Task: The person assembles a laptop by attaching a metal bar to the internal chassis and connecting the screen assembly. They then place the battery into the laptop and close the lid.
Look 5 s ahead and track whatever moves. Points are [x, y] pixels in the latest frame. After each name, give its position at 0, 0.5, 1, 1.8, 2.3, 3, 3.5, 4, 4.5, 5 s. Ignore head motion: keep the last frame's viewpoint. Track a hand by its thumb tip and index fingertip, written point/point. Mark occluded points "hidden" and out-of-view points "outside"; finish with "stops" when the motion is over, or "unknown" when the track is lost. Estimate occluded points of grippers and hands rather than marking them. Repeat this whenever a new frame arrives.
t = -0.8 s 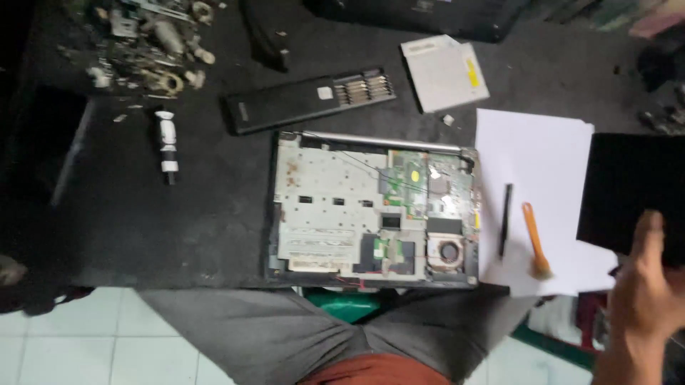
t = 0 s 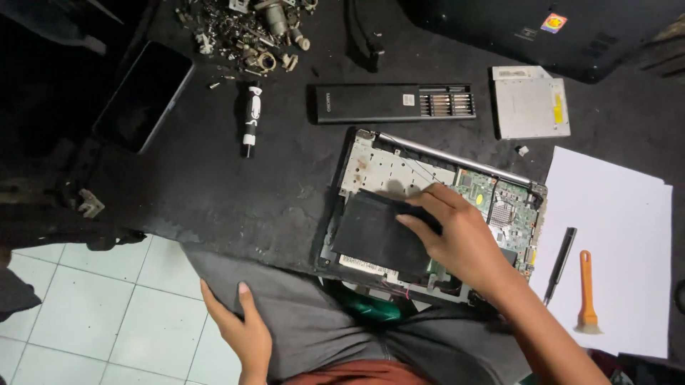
left hand: [239, 289]/[202, 284] [236, 286]/[201, 288] [265, 294]/[267, 288] [429, 269]/[443, 223] [433, 267]/[442, 223] [432, 266]/[443, 221] [454, 220]/[450, 215] [447, 218]/[445, 215] stops
right hand: [402, 222]/[405, 201] [465, 214]/[468, 207] [456, 232]/[463, 233] [465, 234]/[467, 235] [465, 230]/[467, 231] [465, 228]/[467, 229] [479, 227]/[476, 220] [478, 228]/[471, 226] stops

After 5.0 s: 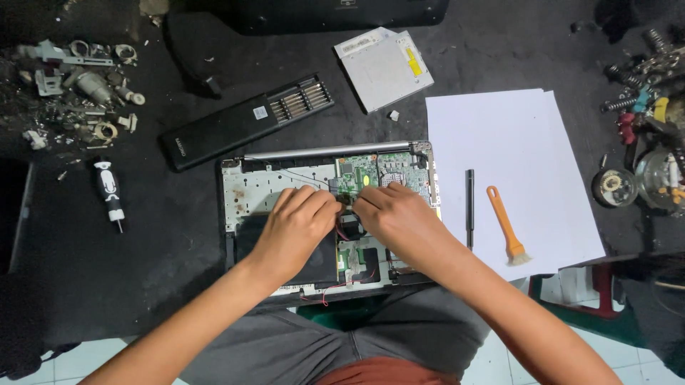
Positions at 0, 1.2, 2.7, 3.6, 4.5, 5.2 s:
black laptop bottom cover: [334, 14] [334, 14] outside outside [358, 255] [342, 231]
left hand: [333, 212]/[333, 212] [322, 249]/[314, 209] outside outside [258, 314]/[218, 272] [258, 272]/[219, 243]
right hand: [369, 209]/[362, 213] [449, 298]/[445, 296] [458, 301]/[453, 301] [476, 308]/[472, 303] [447, 271]/[473, 242] [416, 232]/[448, 204]

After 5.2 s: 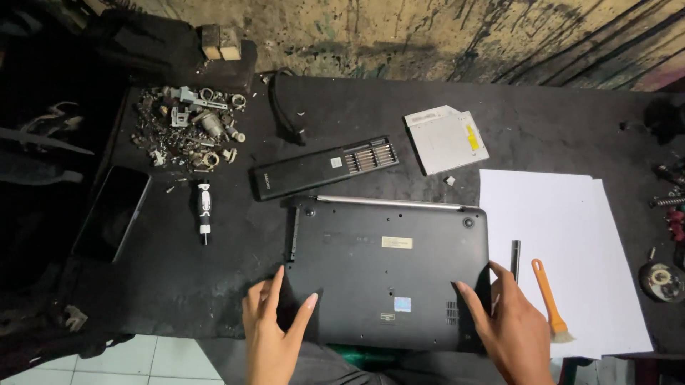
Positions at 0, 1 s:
left hand: [311, 302]/[280, 268] [289, 323]/[278, 308]
right hand: [462, 290]/[494, 269] [480, 330]/[487, 322]

